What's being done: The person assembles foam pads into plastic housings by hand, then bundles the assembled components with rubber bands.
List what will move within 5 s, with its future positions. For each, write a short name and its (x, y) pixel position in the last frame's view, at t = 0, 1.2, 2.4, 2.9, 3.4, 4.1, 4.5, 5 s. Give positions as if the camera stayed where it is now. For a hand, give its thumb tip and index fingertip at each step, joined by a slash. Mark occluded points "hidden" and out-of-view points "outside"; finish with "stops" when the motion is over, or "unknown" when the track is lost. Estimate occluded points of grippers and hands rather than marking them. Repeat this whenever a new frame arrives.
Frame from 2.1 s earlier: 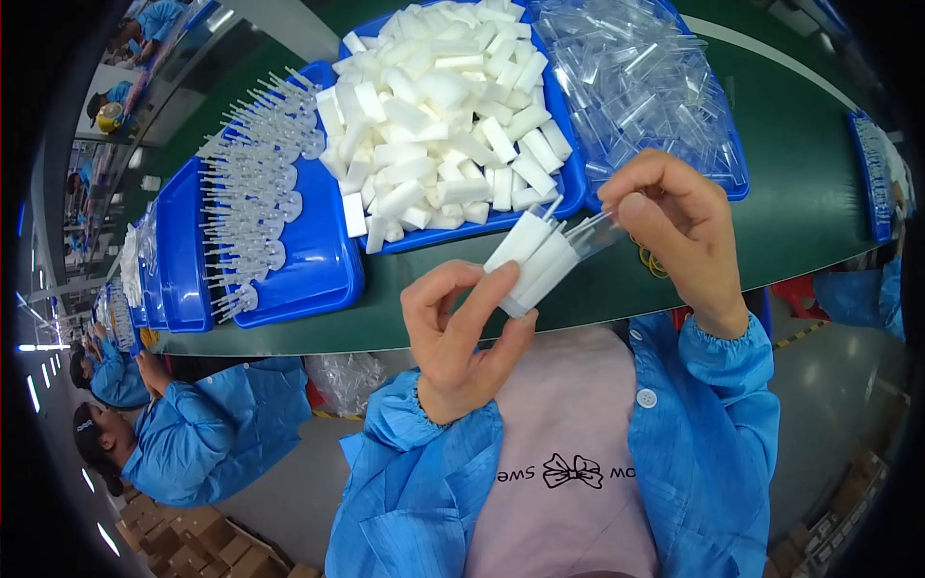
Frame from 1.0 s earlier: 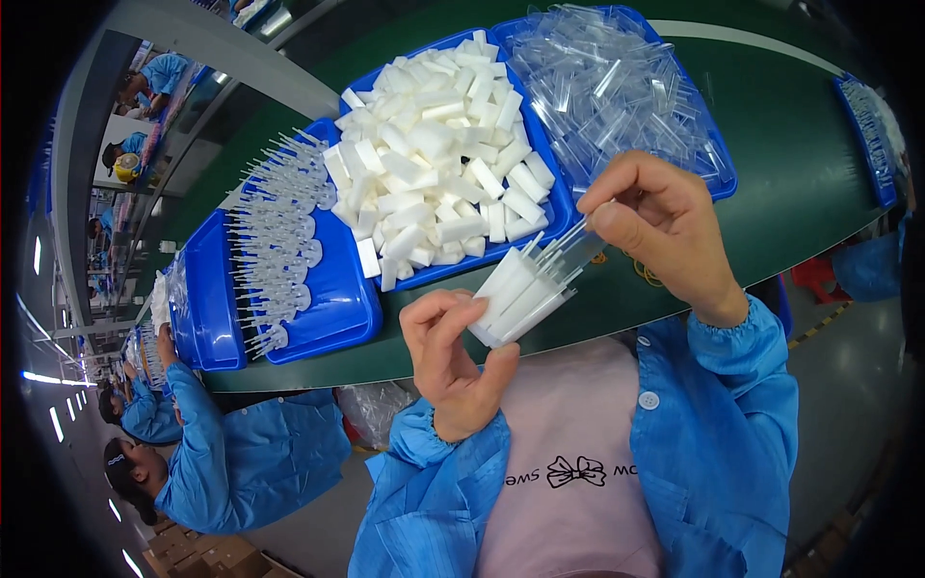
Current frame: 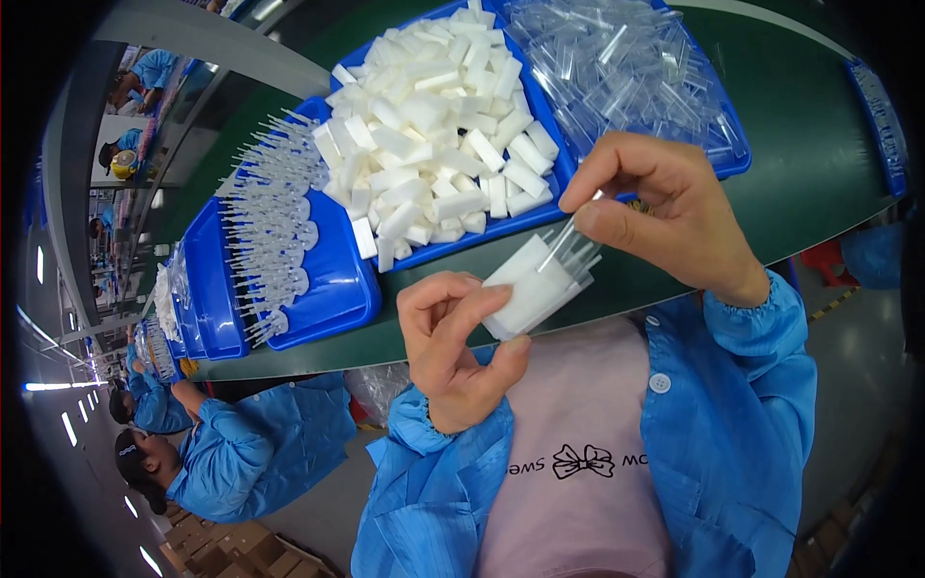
pronged holder filled with foam pads: (532, 286) (557, 283) (545, 256) (542, 251) (550, 240) (575, 263) (582, 266) (571, 268)
clear plastic sleeve: (567, 246) (574, 289) hidden hidden hidden hidden hidden hidden
clear plastic sleeve: hidden hidden hidden hidden (763, 164) (637, 227) (640, 226) (623, 233)
left hand: (528, 336)/(499, 292) (540, 334)/(499, 282) (518, 298)/(489, 236) (511, 287)/(501, 236) (521, 280)/(482, 215) (558, 309)/(544, 253) (562, 312)/(561, 264) (559, 314)/(564, 269)
right hand: (578, 219)/(576, 208) (613, 288)/(624, 266) (743, 86)/(731, 64) (705, 61)/(711, 41) (767, 161)/(767, 110) (636, 233)/(647, 165) (631, 234)/(653, 181) (618, 237)/(630, 189)

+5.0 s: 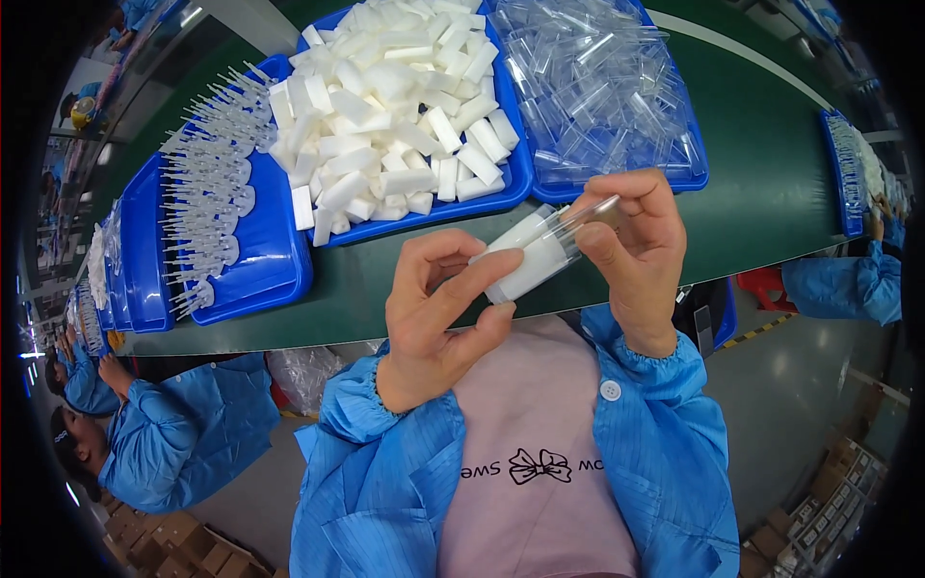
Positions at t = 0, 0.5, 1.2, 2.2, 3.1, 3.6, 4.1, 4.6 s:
pronged holder filled with foam pads: (522, 257) (514, 248) (528, 264) (449, 275) (468, 287) (439, 312) (493, 285) (440, 288)
clear plastic sleeve: (581, 227) (576, 238) (547, 291) hidden hidden hidden hidden hidden
yellow rubber band: hidden hidden hidden (553, 224) (543, 300) (521, 331) (515, 309) (509, 286)
left hand: (503, 304)/(516, 256) (487, 294)/(466, 237) (503, 310)/(490, 270) (503, 295)/(487, 265) (488, 289)/(498, 263) (450, 372)/(476, 308) (525, 312)/(529, 262) (392, 217)/(458, 264)
right hand: (576, 230)/(593, 185) (614, 225)/(614, 210) (571, 292)/(595, 277) (558, 235)/(560, 230) (604, 263)/(583, 288) (626, 306)/(615, 322) (499, 400)/(504, 380) (688, 295)/(660, 256)

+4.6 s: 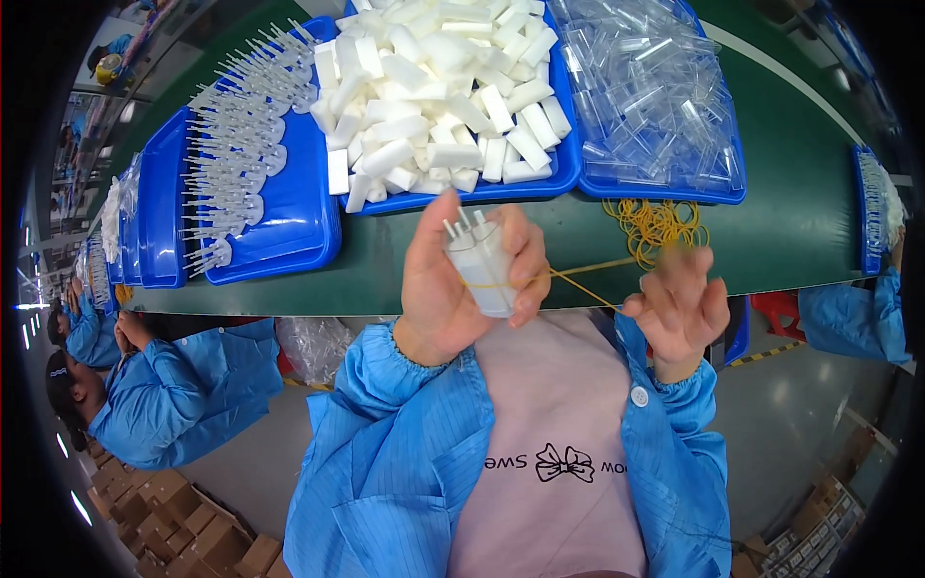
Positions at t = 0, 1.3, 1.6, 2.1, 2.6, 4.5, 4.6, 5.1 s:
pronged holder filled with foam pads: (483, 269) (529, 280) (514, 284) (491, 306) (508, 316) outside stops
yellow rubber band: (555, 275) (539, 278) (538, 294) (528, 318) (541, 327) hidden hidden hidden
white pronged plastic holder: hidden hidden hidden hidden hidden (300, 230) (341, 252) (502, 271)
white foam pad: hidden hidden hidden hidden hidden outside (546, 0) (575, 177)
left hand: (439, 190)/(504, 246) (450, 179)/(555, 162) (441, 187)/(530, 145) (426, 224)/(512, 154) (449, 233)/(534, 172) (312, 264)/(286, 256) (350, 279)/(326, 269) (474, 295)/(467, 276)
right hand: (723, 306)/(703, 263) (539, 307)/(543, 254) (509, 343)/(520, 258) (505, 359)/(518, 287) (520, 344)/(529, 300) outside outside (603, 162)/(579, 149)

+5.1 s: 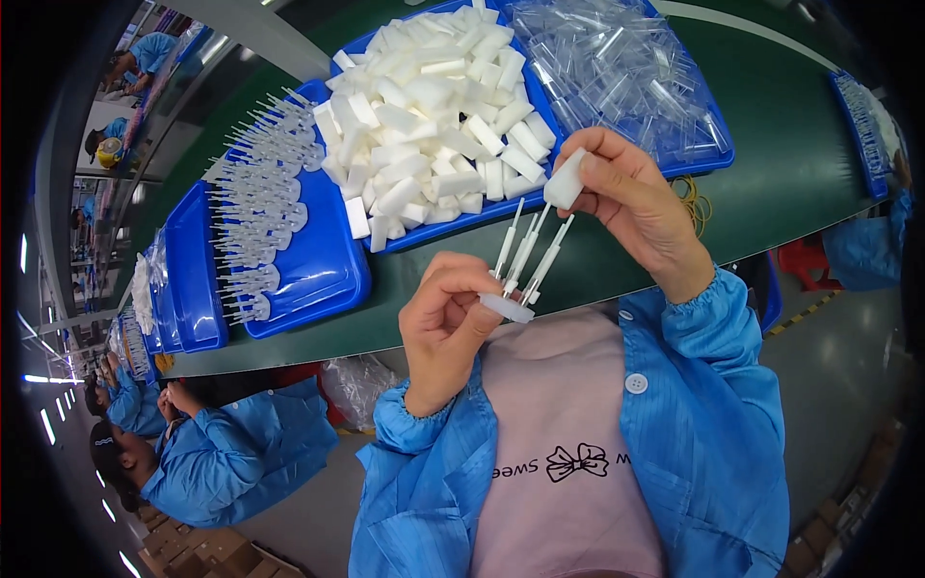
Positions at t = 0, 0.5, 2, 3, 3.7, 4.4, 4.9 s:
white pronged plastic holder: (520, 277) (525, 286) (438, 267) (462, 278) (478, 277) (428, 288) (444, 289)
white foam pad: (567, 179) (570, 222) (448, 256) (487, 272) hidden hidden hidden
white foam pad: hidden hidden (455, 189) (493, 210) (496, 271) hidden hidden
left hand: (500, 303)/(490, 289) (506, 306)/(500, 291) (429, 294)/(421, 277) (459, 306)/(445, 272) (478, 300)/(426, 246) (425, 316)/(407, 298) (440, 317)/(423, 303)
right hand: (587, 160)/(565, 153) (591, 195)/(577, 188) (468, 195)/(461, 181) (489, 179)/(489, 194) (509, 255)/(508, 251) (406, 207)/(396, 193) (434, 161)/(418, 153)

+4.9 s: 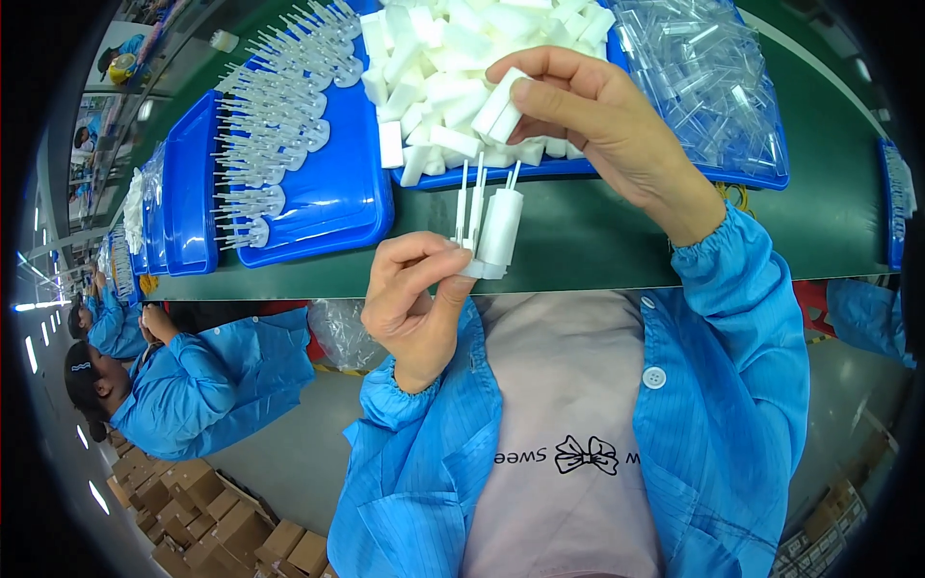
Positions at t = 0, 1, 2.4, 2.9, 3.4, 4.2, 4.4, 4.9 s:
white pronged plastic holder: (484, 238) (509, 235) (490, 223) (479, 205) (465, 205) (503, 226) (507, 230) (538, 222)
white foam pad: (502, 108) (505, 215) hidden hidden hidden hidden hidden hidden
white foam pad: hidden hidden hidden hidden (475, 113) (502, 169) (496, 209) hidden
left hand: (472, 270)/(457, 251) (484, 261)/(470, 233) (471, 259)/(466, 243) (462, 240)/(444, 222) (445, 234)/(437, 221) (478, 272)/(483, 247) (486, 284)/(497, 262) (539, 273)/(479, 190)
right hand: (515, 91)/(489, 80) (501, 185)/(502, 164) (467, 162)/(513, 160) (481, 118)/(485, 106) (498, 118)/(497, 103) (510, 148)/(481, 124) (513, 195)/(482, 174) (548, 219)/(519, 199)

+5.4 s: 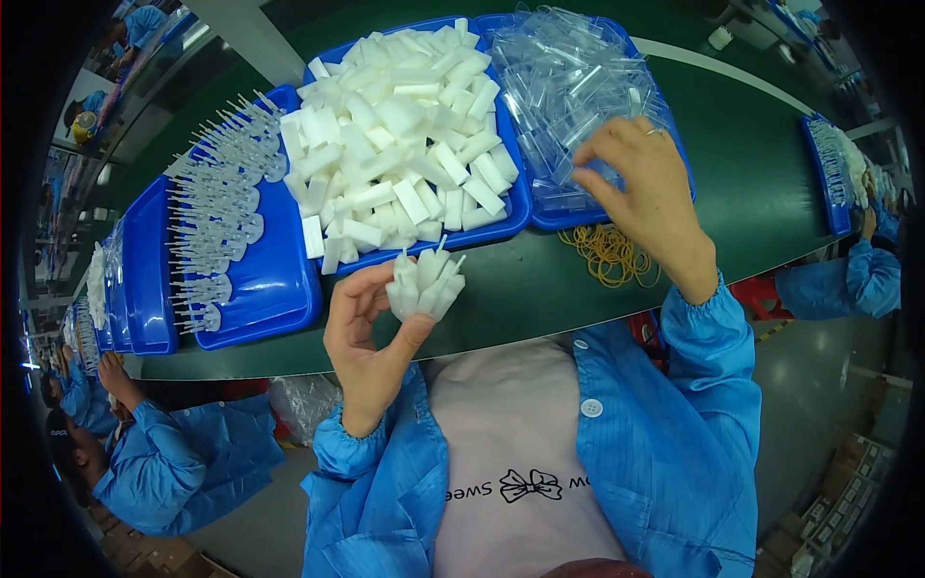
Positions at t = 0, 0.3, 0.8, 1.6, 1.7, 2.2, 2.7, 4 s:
white pronged plastic holder: (425, 286) (439, 288) (454, 288) (463, 300) (464, 302) (466, 303) (463, 305) (487, 296)
clear plastic sleeve: hidden hidden hidden (535, 281) (541, 279) (529, 286) (507, 291) (503, 306)
left hand: (433, 316)/(393, 269) (431, 313)/(404, 272) (442, 311)/(425, 273) unknown
right hand: (583, 187)/(583, 166) (607, 195)/(602, 177) (624, 182)/(615, 167) (568, 276)/(556, 250) (571, 273)/(560, 249) (556, 281)/(545, 255) (539, 297)/(535, 255) (537, 308)/(543, 282)

